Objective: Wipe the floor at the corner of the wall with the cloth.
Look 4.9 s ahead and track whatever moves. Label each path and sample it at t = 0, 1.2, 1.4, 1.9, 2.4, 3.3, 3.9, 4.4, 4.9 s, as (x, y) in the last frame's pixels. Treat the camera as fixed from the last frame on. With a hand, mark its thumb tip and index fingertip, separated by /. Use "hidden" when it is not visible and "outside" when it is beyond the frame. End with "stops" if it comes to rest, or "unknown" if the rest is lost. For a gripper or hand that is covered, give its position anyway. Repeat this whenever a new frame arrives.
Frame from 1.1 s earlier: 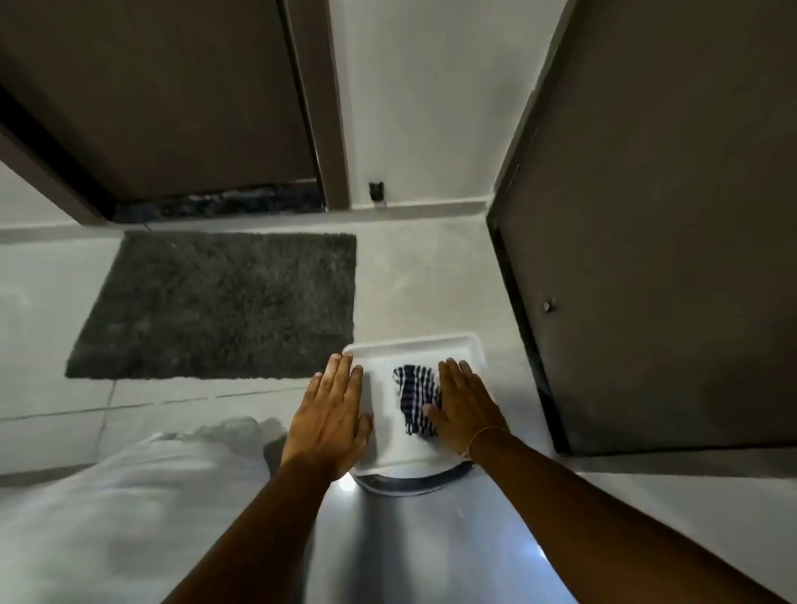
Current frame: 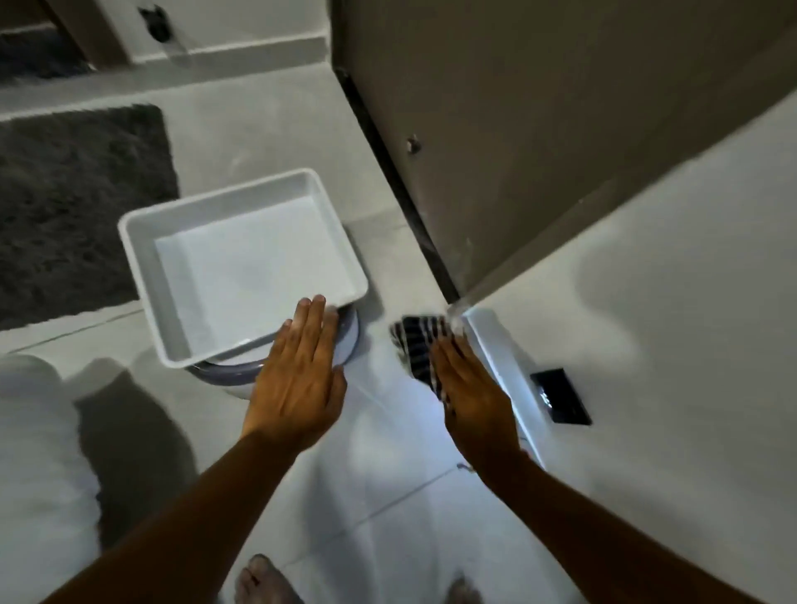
black and white checked cloth: (421, 349) (521, 465) (507, 440) (482, 392) (484, 400) (475, 380) (512, 456) (510, 453) (487, 407)
left hand: (336, 365)/(326, 312) (419, 443)/(410, 411) (421, 442)/(410, 408) (425, 435)/(410, 395) (424, 430)/(407, 387) (425, 429)/(408, 385) (445, 466)/(431, 412) (447, 464)/(425, 408) (449, 456)/(427, 405)
right hand: (454, 370)/(439, 346) (491, 490)/(503, 460) (482, 455)/(493, 426) (478, 425)/(481, 399) (481, 430)/(485, 404) (472, 405)/(474, 380) (500, 483)/(513, 459) (504, 481)/(511, 456) (488, 436)/(488, 409)

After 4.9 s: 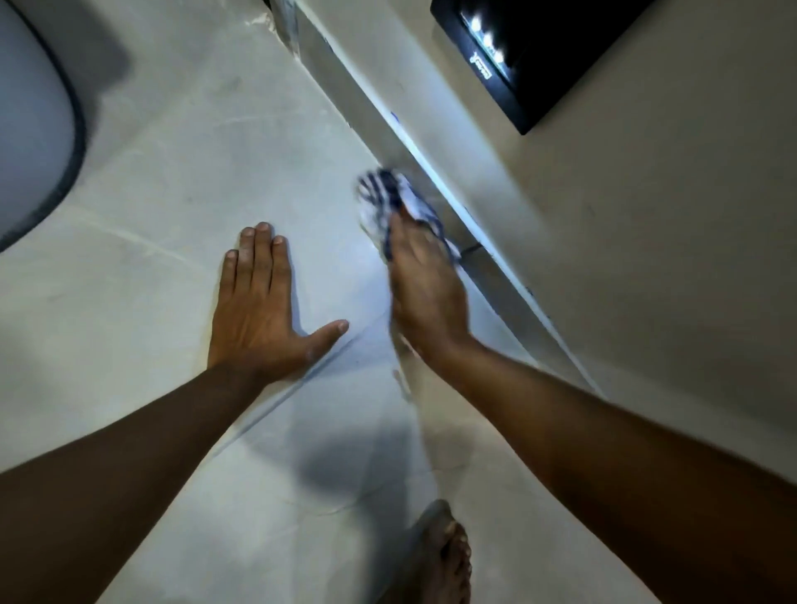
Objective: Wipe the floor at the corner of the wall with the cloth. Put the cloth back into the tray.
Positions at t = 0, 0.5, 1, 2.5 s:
black and white checked cloth: (398, 212) (465, 293) (356, 155) hidden
left hand: (342, 319)/(277, 236) (346, 333)/(282, 254) (347, 320)/(281, 242) unknown
right hand: (413, 266)/(402, 216) (462, 345)/(469, 297) (375, 214)/(363, 160) unknown

